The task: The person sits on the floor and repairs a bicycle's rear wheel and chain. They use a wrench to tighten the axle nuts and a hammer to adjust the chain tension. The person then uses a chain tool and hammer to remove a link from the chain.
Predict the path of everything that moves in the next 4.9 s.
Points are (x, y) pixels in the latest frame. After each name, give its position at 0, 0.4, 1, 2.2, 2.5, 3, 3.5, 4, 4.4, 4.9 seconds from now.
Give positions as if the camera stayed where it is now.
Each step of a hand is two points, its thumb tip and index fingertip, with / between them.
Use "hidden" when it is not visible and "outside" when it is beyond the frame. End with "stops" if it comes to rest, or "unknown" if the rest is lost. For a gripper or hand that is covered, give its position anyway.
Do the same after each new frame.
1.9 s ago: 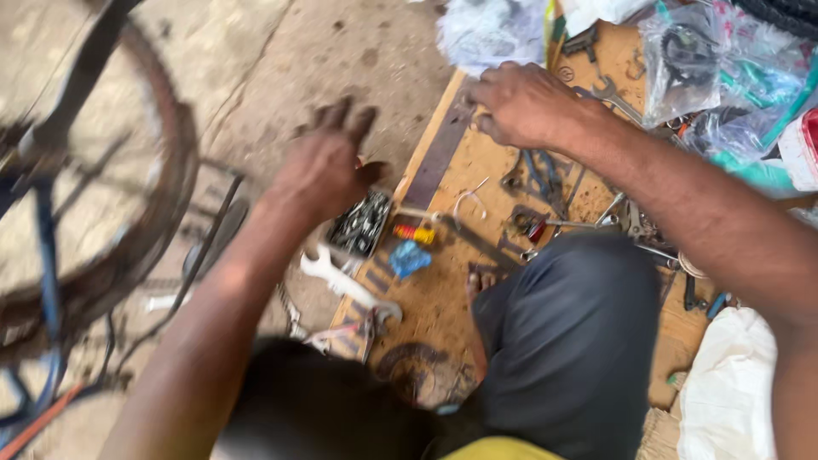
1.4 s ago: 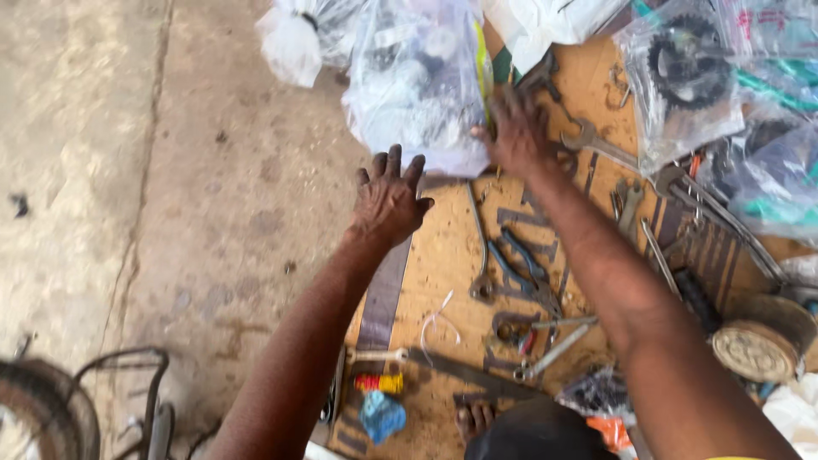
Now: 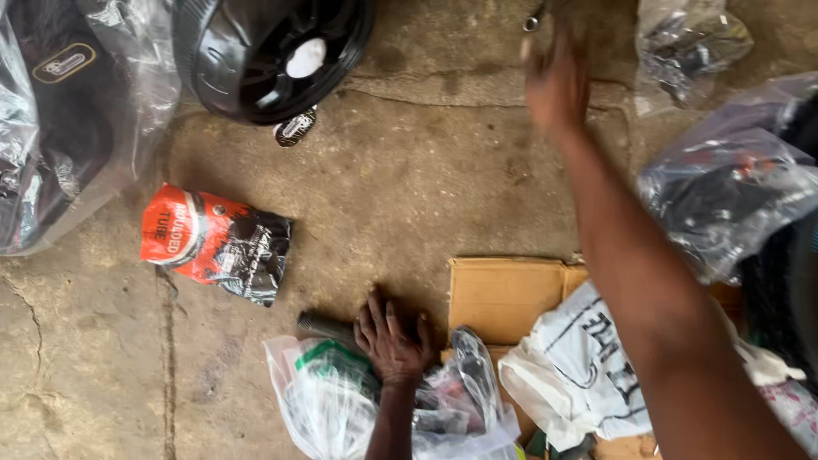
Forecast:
wooden-handled hammer: hidden hidden (490, 351) outside outside outside outside outside hidden hidden
left hand: (421, 316)/(388, 299) (423, 324)/(391, 305) (384, 336)/(369, 320) unknown
right hand: (537, 62)/(563, 30) (621, 35)/(630, 29) (498, 428)/(502, 407) unknown

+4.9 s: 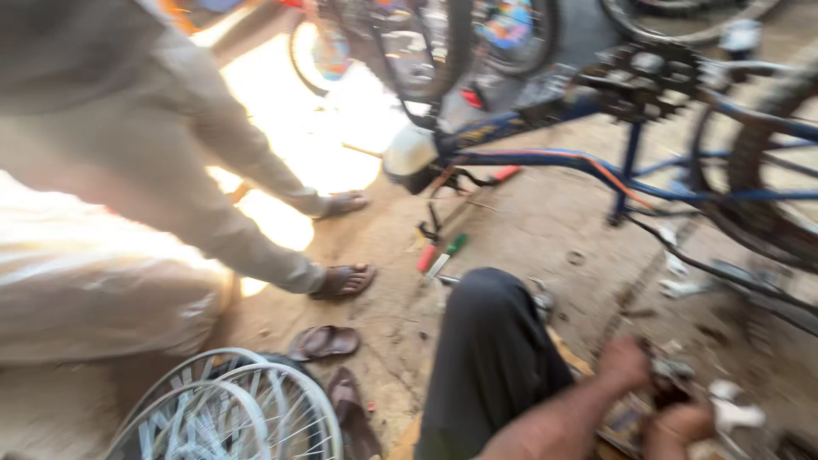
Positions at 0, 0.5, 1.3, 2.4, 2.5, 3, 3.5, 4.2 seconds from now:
wooden-handled hammer: hidden hidden (683, 401) (689, 440) stops
steel claw hammer: (503, 268) (503, 268) (503, 268) (503, 268) (499, 252) (604, 247) (814, 384) outside
rusty bicycle chain: hidden hidden (728, 272) (756, 286) stops
left hand: (660, 382)/(643, 352) (656, 370)/(646, 363) (689, 346)/(696, 343) (564, 287)/(548, 263) (562, 282)/(551, 261) (620, 223)/(628, 233) outside (735, 352)/(744, 341)
right hand: (701, 391)/(684, 386) (665, 435)/(694, 439) (662, 437)/(688, 440) (617, 378)/(620, 376) (607, 380)/(613, 377) (633, 328)/(673, 323) (754, 396)/(815, 390) outside

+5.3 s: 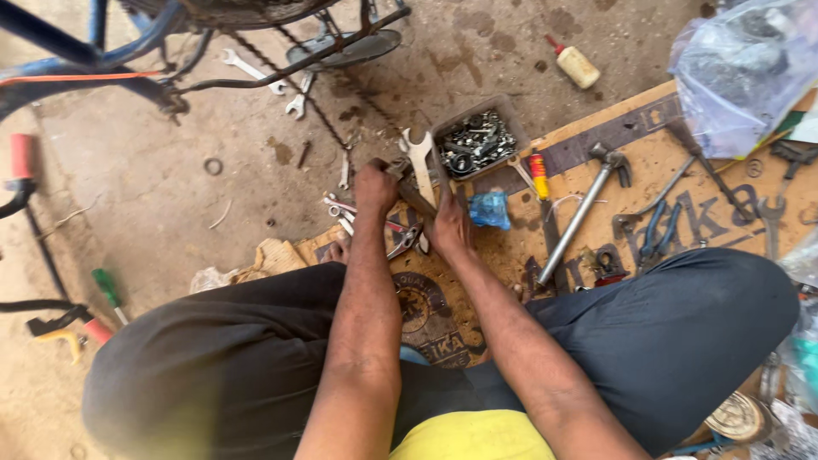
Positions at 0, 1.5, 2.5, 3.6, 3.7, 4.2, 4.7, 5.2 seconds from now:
wooden-handled hammer: (417, 201) (418, 202) (423, 217) (417, 186) (419, 181) (420, 188) (405, 187) (403, 191)
rusty bicycle chain: (332, 115) (338, 126) (334, 120) (357, 118) (359, 118) (344, 114) stops
left hand: (385, 173)/(385, 164) (385, 160)/(381, 162) (406, 169)/(387, 161) (396, 183)/(396, 177) (394, 182)/(394, 178) (388, 173)/(389, 173) (384, 176)/(383, 175) (384, 183)/(383, 180)
right hand: (429, 212)/(447, 177) (430, 229)/(435, 208) (502, 151)/(503, 141) (425, 177)/(415, 161) (430, 176)/(424, 163) (428, 192)/(437, 195) (413, 211)/(421, 191) (406, 207)/(419, 189)

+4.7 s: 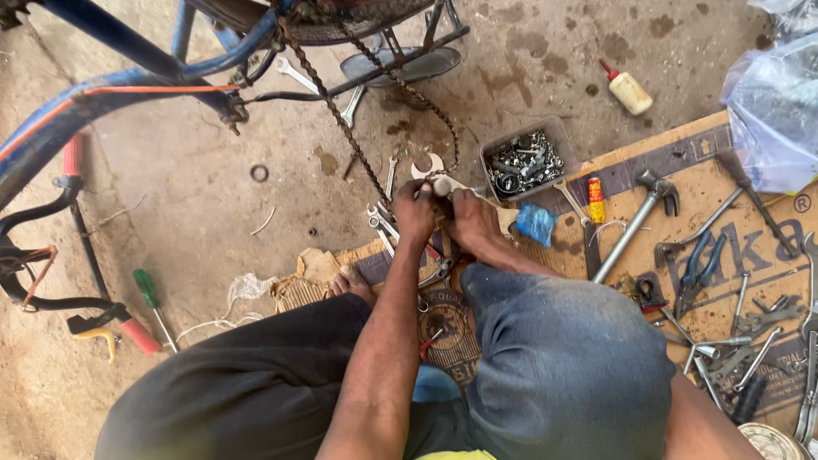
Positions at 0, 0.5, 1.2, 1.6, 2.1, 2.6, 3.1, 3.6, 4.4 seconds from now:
rusty bicycle chain: (381, 121) (383, 124) (381, 126) (387, 130) (379, 133) (378, 134) (381, 136) (385, 139) (388, 136)
left hand: (425, 187)/(423, 186) (426, 194)/(423, 192) (431, 194)/(427, 189) (429, 196)/(427, 194) (427, 198)/(425, 195) (429, 199)/(426, 197) (430, 201)/(428, 199) (434, 201)/(432, 199) (438, 204)/(438, 199)
right hand: (452, 223)/(461, 204) (445, 220)/(459, 201) (463, 187)/(449, 172) (464, 182)/(457, 164) (522, 157)/(521, 154) (535, 164)/(522, 157) (536, 159)/(520, 153) (515, 159)/(516, 157) (472, 166)/(471, 164)

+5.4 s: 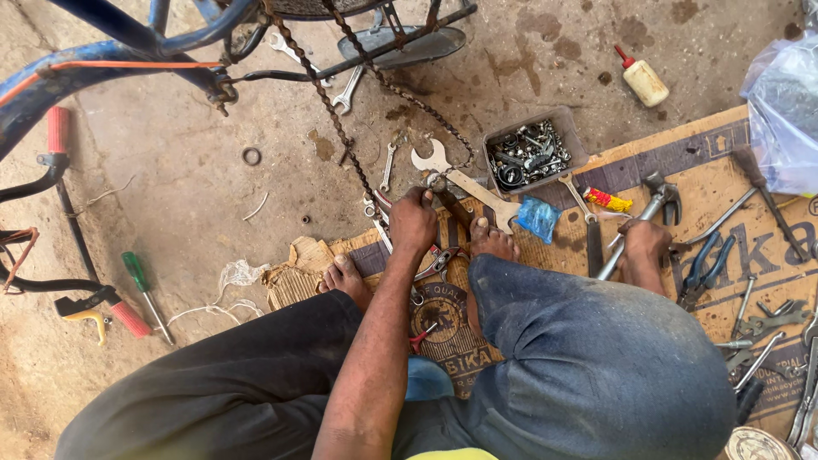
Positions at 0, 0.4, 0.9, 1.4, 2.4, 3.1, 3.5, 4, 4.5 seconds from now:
steel claw hammer: (642, 221) (525, 209) (487, 197) (500, 206) hidden (540, 231) stops
rusty bicycle chain: (377, 121) (381, 123) (373, 121) (378, 120) (379, 115) (363, 122) (363, 116) (366, 124) (349, 129)
left hand: (429, 191)/(427, 190) (429, 192)/(429, 189) (426, 196)/(426, 195) (427, 194)/(426, 191) (427, 187)/(427, 184) (415, 189)/(415, 189) (414, 191)/(409, 192) (411, 189)/(408, 189) (388, 190)/(388, 190)
right hand: (626, 227)/(629, 222) (520, 236)/(532, 201) (483, 212)/(482, 188) (507, 228)/(508, 208) (436, 192)/(416, 176) (441, 190)/(430, 173) (433, 192)/(427, 183) (431, 188)/(426, 177) (428, 201)/(419, 183)

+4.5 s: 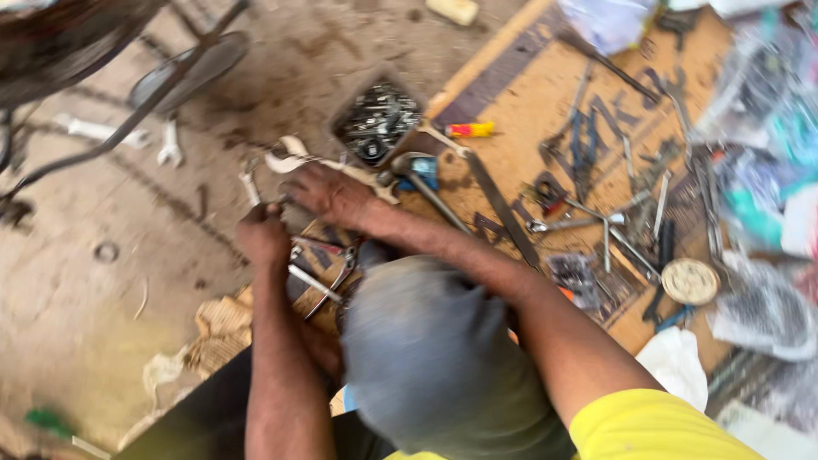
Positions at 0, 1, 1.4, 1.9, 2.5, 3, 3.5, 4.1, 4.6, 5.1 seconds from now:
steel claw hammer: (435, 198) (435, 198) (435, 198) (435, 198) (435, 198) (435, 198) (435, 198) (427, 188) (433, 198) (359, 190)
rusty bicycle chain: (204, 166) (208, 173) (233, 155) (240, 156) (245, 148) (242, 153) (239, 152) (243, 149) (241, 146) (235, 137)
left hand: (272, 209)/(275, 209) (284, 201)/(286, 199) (298, 195)/(299, 197) (302, 197)/(302, 198) (306, 201)/(308, 198) (305, 199)/(308, 198) stops
right hand: (308, 201)/(290, 188) (484, 219)/(486, 217) (487, 235)/(489, 231) (468, 215)/(471, 209) (334, 196)/(338, 184) (325, 192)/(316, 180) (325, 192)/(322, 183) (421, 191)/(424, 172) (435, 221)/(436, 200) (362, 200)/(351, 189)

